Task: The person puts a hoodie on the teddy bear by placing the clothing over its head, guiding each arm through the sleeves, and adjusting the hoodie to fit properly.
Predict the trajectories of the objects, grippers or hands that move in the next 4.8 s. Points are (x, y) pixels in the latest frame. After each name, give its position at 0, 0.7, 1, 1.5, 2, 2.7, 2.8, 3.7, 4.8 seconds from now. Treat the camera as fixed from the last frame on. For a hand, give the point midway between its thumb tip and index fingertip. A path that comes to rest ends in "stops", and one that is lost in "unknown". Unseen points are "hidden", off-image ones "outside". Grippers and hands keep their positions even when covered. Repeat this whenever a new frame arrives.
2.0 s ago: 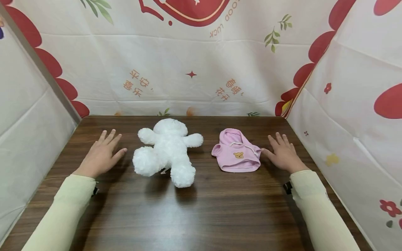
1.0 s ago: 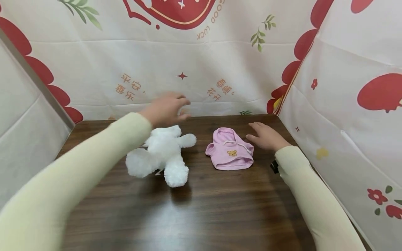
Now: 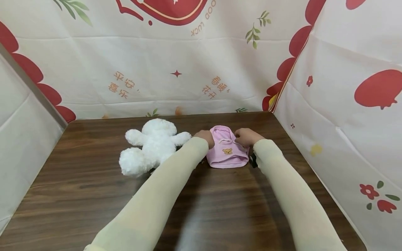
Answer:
white plush teddy bear: (157, 149) (157, 149) (157, 149) (157, 149) (157, 149) (156, 156) (158, 156) (184, 176) (186, 164)
small pink hoodie: (226, 149) (224, 131) (212, 119) (177, 112) (159, 132) (159, 136) (162, 137) (184, 152) (183, 111)
left hand: (217, 144) (211, 126) (198, 113) (164, 104) (146, 123) (145, 143) (147, 145) (166, 158) (171, 107)
right hand: (241, 139) (242, 119) (234, 106) (200, 98) (181, 122) (184, 135) (187, 135) (210, 149) (205, 106)

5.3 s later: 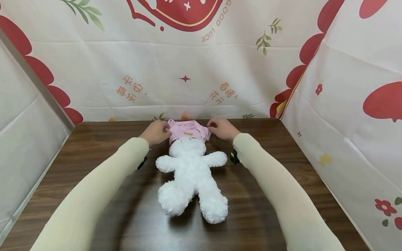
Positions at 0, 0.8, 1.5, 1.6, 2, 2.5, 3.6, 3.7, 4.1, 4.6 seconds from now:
left hand: (176, 131) (182, 149) (180, 152) (180, 152) (182, 151) (182, 152) (181, 156) (180, 156) (178, 154) (182, 152)
right hand: (214, 129) (207, 143) (208, 145) (208, 145) (208, 145) (210, 145) (212, 151) (212, 151) (214, 151) (210, 150)

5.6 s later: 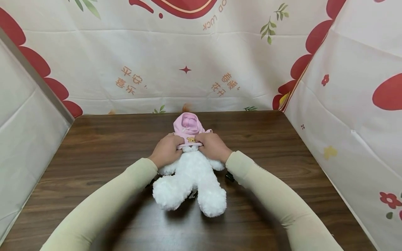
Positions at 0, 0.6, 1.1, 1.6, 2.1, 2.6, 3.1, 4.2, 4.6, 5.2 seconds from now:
left hand: (185, 149) (184, 149) (184, 155) (184, 155) (190, 146) (189, 151) (189, 157) (188, 150) (190, 151) (191, 155)
right hand: (207, 146) (206, 148) (209, 152) (207, 152) (200, 147) (200, 149) (207, 154) (203, 147) (205, 149) (203, 154)

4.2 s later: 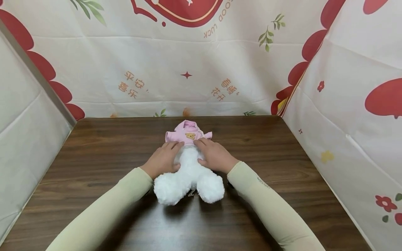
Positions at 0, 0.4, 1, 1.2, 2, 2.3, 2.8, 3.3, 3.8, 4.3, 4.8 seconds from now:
small pink hoodie: (188, 135) (189, 134) (189, 140) (189, 141) (185, 144) (186, 145) (185, 143) (187, 139) stops
left hand: (188, 153) (190, 154) (190, 158) (191, 157) (187, 162) (188, 160) (188, 160) (180, 149) (179, 153) (183, 151) (182, 151)
right hand: (202, 150) (205, 152) (202, 157) (202, 155) (197, 157) (199, 158) (200, 156) (212, 143) (208, 148) (209, 149) (210, 150)

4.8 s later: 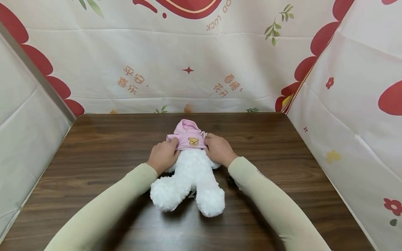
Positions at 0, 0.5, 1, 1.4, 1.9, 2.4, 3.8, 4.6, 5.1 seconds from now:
white plush teddy bear: (192, 167) (192, 169) (191, 170) (191, 171) (190, 171) (190, 172) (202, 172) (202, 173) (209, 160)
small pink hoodie: (190, 138) (190, 141) (189, 141) (188, 146) (186, 149) (188, 151) (195, 133) (192, 134) (192, 122)
left hand: (183, 150) (182, 154) (192, 155) (192, 157) (190, 157) (191, 158) (201, 158) (201, 160) (203, 152)
right hand: (212, 149) (212, 149) (201, 154) (200, 156) (200, 156) (203, 157) (218, 150) (214, 154) (220, 142)

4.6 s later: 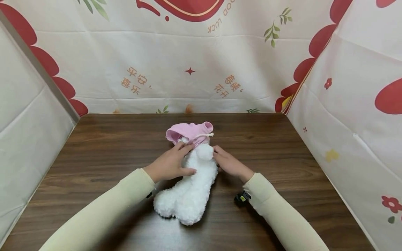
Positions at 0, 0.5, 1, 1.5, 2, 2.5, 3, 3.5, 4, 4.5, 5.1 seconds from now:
white plush teddy bear: (202, 172) (210, 158) (201, 155) (192, 159) (192, 163) (194, 162) (194, 162) (193, 163) stops
small pink hoodie: (193, 133) (193, 121) (193, 125) (177, 133) (177, 134) (181, 130) (184, 129) (188, 132) (188, 132) (189, 135) (190, 135)
left hand: (201, 158) (204, 150) (177, 136) (190, 154) (191, 157) (193, 151) (192, 152) (192, 152) (193, 149) (193, 152) (194, 153)
right hand: (215, 153) (221, 141) (212, 140) (204, 149) (203, 159) (203, 137) (201, 137) (202, 142) (203, 147) stops

